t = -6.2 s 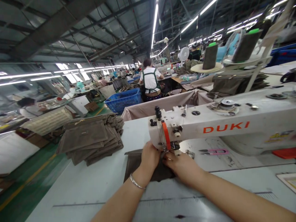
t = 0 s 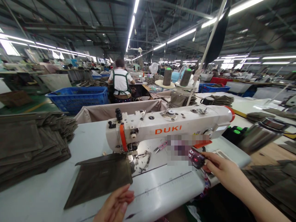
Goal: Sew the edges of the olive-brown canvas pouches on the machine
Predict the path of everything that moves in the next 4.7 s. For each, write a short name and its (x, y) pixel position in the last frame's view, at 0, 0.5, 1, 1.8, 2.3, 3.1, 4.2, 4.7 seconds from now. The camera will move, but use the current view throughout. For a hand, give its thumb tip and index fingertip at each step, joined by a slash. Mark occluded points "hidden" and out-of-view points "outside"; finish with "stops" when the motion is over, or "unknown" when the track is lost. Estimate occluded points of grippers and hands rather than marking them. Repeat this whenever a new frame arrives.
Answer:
olive-brown canvas pouch: (102, 178) (102, 178) (102, 178) (99, 177) (99, 179) (101, 172) (100, 169) (101, 169)
pink thread snips: (161, 147) (161, 147) (161, 147) (161, 147) (161, 147) (161, 147) (161, 161) hidden

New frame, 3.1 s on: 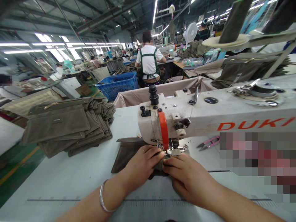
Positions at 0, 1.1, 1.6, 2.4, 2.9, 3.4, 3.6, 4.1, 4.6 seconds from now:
pink thread snips: (209, 143) (209, 162) hidden hidden hidden hidden hidden hidden (207, 159)
left hand: (150, 165)/(165, 157) (153, 163)/(160, 161) (154, 160)/(160, 161) (155, 160)/(160, 161) (154, 160)/(160, 159) (155, 160)/(161, 159) (155, 160)/(161, 160) (155, 161)/(161, 161) (158, 166)/(161, 162)
right hand: (176, 179)/(161, 172) (224, 166)/(205, 155) (172, 164)/(165, 161) (170, 164)/(164, 161) (172, 161)/(164, 159) (171, 163)/(163, 159) (171, 163)/(164, 160) (171, 161)/(163, 160) (176, 181)/(171, 176)

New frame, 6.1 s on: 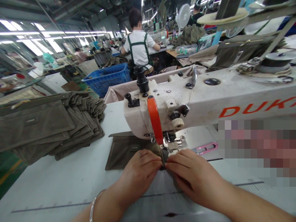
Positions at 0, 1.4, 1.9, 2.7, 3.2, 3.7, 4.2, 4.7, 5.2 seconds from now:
olive-brown canvas pouch: (132, 152) (128, 135) (126, 138) (146, 190) (147, 177) (149, 177) (154, 188) (148, 173) (147, 173)
left hand: (159, 166)/(165, 164) (154, 143)/(157, 144) (151, 144)/(156, 143) (152, 157)/(160, 153) (135, 167)/(127, 159) (126, 174)/(130, 189) (156, 165)/(167, 162) (150, 198)/(166, 170) (157, 194)/(164, 170)
right hand: (176, 174)/(170, 176) (168, 158)/(160, 148) (167, 155)/(161, 150) (167, 161)/(157, 153) (168, 161)/(160, 156) (165, 170)/(162, 169) (176, 184)/(167, 183) (169, 175)/(168, 179) (172, 172)/(159, 162)

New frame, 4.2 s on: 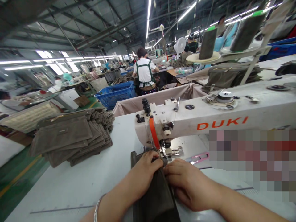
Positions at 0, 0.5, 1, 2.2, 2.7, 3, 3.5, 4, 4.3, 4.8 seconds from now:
olive-brown canvas pouch: (155, 191) (150, 179) (149, 179) (148, 175) (148, 174) (146, 167) (144, 155) (139, 144) (138, 138) (137, 138)
left hand: (157, 171)/(166, 168) (152, 204)/(165, 176) (158, 200)/(165, 177) (163, 209)/(170, 207) (162, 208)/(171, 210) (159, 198)/(168, 198) (157, 176)/(165, 177) (155, 160)/(161, 161) (155, 153)/(159, 154) (153, 152)/(158, 152)
right hand: (174, 189)/(166, 187) (168, 180)/(167, 184) (171, 179)/(160, 169) (180, 213)/(172, 215) (179, 213)/(170, 210) (176, 203)/(166, 199) (170, 182)/(165, 184) (167, 165)/(161, 162) (168, 163)/(161, 159) (168, 162)/(161, 158)

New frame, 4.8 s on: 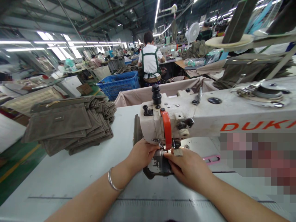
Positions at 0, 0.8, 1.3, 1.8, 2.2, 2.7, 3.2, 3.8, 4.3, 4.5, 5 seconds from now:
olive-brown canvas pouch: (140, 133) (136, 170) (138, 171) (140, 173) (140, 166) (136, 151) (136, 140) (136, 147) (135, 148) (134, 145) (135, 143)
left hand: (156, 149)/(161, 149) (158, 169)/(164, 169) (162, 191)/(162, 181) (170, 195)/(172, 183) (167, 187)/(171, 177) (163, 168)/(168, 161) (158, 158)/(161, 152) (162, 159)/(164, 158) (161, 157)/(165, 159) (159, 153)/(163, 156) (159, 153)/(163, 153)
right hand: (172, 161)/(164, 155) (175, 168)/(164, 165) (175, 174)/(165, 171) (178, 173)/(168, 172) (177, 169)/(165, 166) (177, 165)/(165, 158) (179, 159)/(172, 158) (173, 161)/(165, 160) (171, 160)/(165, 161) (172, 157)/(164, 156) (172, 154)/(165, 154)

